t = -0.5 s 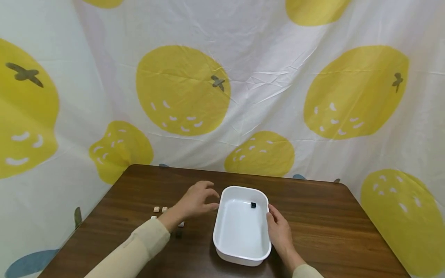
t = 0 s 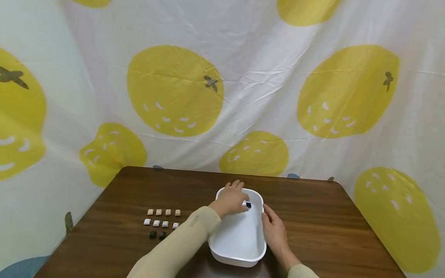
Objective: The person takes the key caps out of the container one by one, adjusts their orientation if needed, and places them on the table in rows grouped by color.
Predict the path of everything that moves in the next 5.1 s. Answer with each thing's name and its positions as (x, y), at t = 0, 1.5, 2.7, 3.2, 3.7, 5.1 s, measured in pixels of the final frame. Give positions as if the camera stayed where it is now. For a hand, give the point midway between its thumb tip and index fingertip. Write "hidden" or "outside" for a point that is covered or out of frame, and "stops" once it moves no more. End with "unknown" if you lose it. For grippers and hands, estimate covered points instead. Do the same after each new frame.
black key cap: (248, 205) (248, 205) (245, 222) (244, 222) (245, 224) (234, 217)
left hand: (249, 201) (242, 213) (245, 218) (244, 219) (244, 219) (236, 213)

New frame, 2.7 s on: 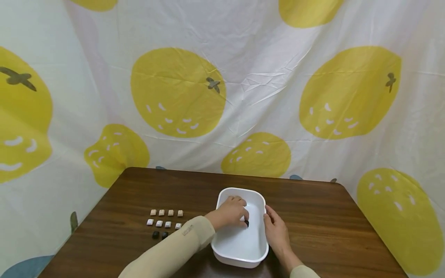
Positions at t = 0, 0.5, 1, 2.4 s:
black key cap: (247, 222) (246, 222) (247, 224) (236, 217)
left hand: (248, 219) (246, 220) (246, 220) (238, 214)

